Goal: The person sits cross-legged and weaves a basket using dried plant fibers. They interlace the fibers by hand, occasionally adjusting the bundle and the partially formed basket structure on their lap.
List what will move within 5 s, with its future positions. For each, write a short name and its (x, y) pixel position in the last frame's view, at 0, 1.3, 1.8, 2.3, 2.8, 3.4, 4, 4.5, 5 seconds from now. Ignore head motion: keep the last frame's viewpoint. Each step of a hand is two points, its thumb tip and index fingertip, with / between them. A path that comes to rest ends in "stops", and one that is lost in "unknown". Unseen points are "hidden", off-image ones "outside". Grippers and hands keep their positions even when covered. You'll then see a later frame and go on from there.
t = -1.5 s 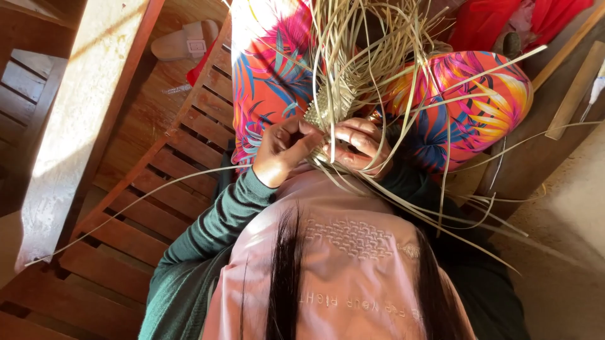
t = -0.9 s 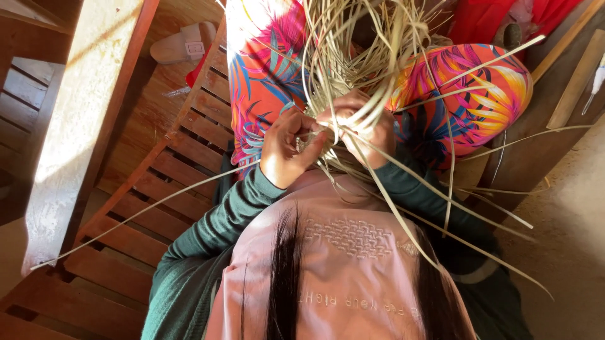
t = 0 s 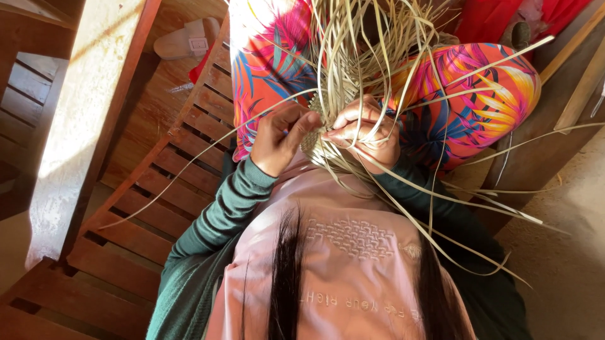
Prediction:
left hand: (319, 116)/(316, 131) (313, 128)/(309, 122) (317, 130)/(310, 120) (310, 124)/(310, 115) (314, 127)/(316, 128) (309, 119)/(309, 121) (315, 120)/(319, 126) (326, 127)/(323, 137) (307, 115)/(314, 121)
right hand: (321, 135)/(331, 139) (317, 132)/(321, 127) (314, 131)/(319, 121) (318, 138)/(326, 125) (328, 135)/(319, 133) (315, 115)/(313, 90) (325, 129)/(328, 132) (319, 115)/(320, 113) (322, 129)/(322, 124)

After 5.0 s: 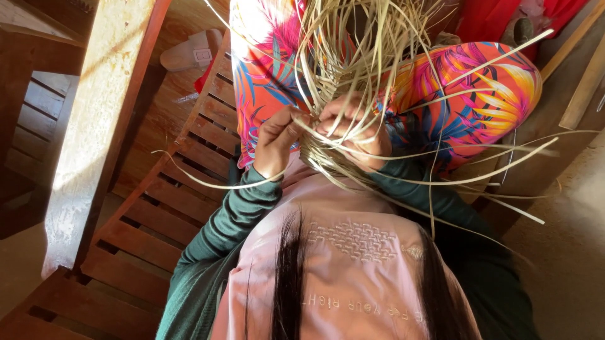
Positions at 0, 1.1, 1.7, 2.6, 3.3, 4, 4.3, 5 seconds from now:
partially woven straw basket: (328, 123) (337, 123) (334, 126) (336, 124) (339, 129) (336, 127) (337, 126) (338, 121)
left hand: (306, 119)/(313, 125) (327, 134)/(321, 124) (321, 125)/(327, 130) (317, 118)/(318, 116) (327, 128)/(327, 125) (320, 116)/(320, 114) (319, 116)/(318, 114) (321, 122)/(324, 113)
right hand: (321, 132)/(322, 127) (326, 124)/(326, 124) (305, 112)/(307, 98) (326, 129)/(328, 125) (325, 111)/(329, 106) (317, 112)/(322, 97) (320, 109)/(327, 101) (331, 121)/(324, 123)

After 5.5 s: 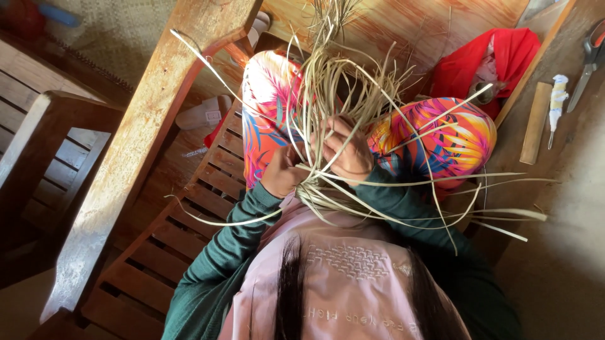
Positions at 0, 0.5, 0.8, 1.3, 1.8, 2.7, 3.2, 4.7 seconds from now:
partially woven straw basket: (323, 168) (319, 163) (318, 163) (316, 167) (322, 159) (326, 132) (327, 139) (324, 143)
left hand: (324, 173)/(318, 166) (317, 158)/(311, 151) (314, 156)/(307, 150) (312, 152)/(313, 147) (321, 151)/(318, 149) (313, 121)/(310, 122) (320, 117)/(315, 122) unknown
right hand: (315, 139)/(317, 142) (317, 126)/(319, 119) (323, 148)/(321, 143) (313, 147)/(319, 148) (321, 182)/(318, 154) (490, 60)/(513, 17) (350, 238)/(354, 234) (334, 193)/(335, 187)

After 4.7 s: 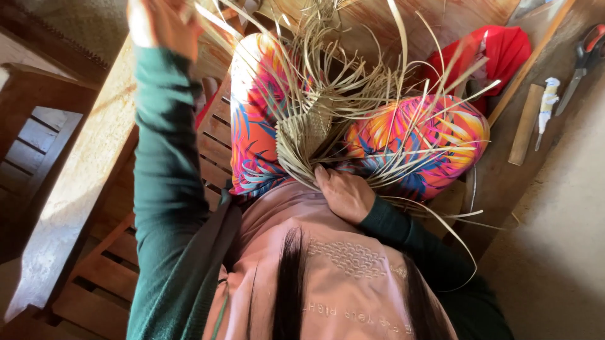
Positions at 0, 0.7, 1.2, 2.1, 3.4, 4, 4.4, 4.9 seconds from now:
partially woven straw basket: (312, 127) (321, 78) (311, 96) (304, 110) (301, 105) (308, 104) (309, 105) (321, 88)
right hand: (322, 180)/(322, 174) (341, 167)/(331, 143) (397, 228)/(401, 181) (316, 113)/(323, 112) (344, 84)/(343, 75) (344, 58)/(345, 56) (363, 52)/(368, 67) (356, 80)/(355, 89)

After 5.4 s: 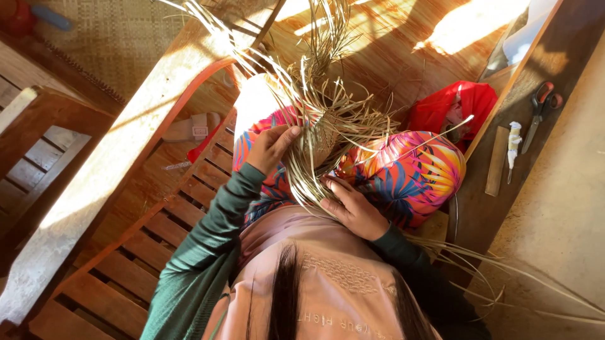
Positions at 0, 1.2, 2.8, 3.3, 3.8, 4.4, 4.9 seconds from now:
left hand: (299, 130)/(296, 145) outside (393, 200)/(406, 189) (394, 170)/(417, 156) (390, 185)/(411, 168) (324, 134)/(301, 145) (320, 134)/(313, 122)
right hand: (322, 202)/(319, 181) (237, 214)/(240, 205) (333, 58)/(342, 47) unknown

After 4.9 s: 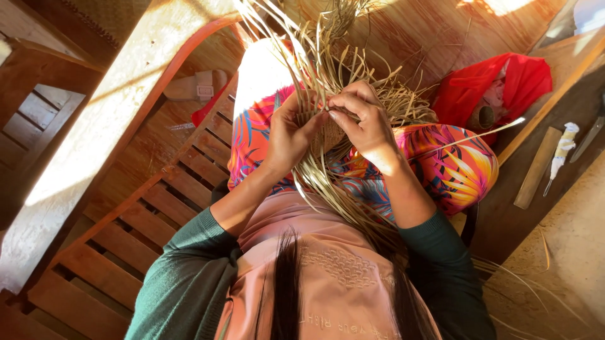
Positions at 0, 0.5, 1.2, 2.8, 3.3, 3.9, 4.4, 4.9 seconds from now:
partially woven straw basket: (324, 132) (322, 132) (340, 134) (327, 116) (320, 125) (324, 122) (331, 132) (332, 132)
left hand: (328, 117)/(322, 102) (298, 44)/(297, 41) (355, 104)/(367, 89) unknown
right hand: (331, 109)/(330, 104) (333, 115)/(337, 114) (347, 92)/(352, 100) (342, 93)/(341, 91) (323, 99)/(324, 103) (329, 97)/(328, 98) (336, 111)/(342, 114) (345, 137)/(350, 151)

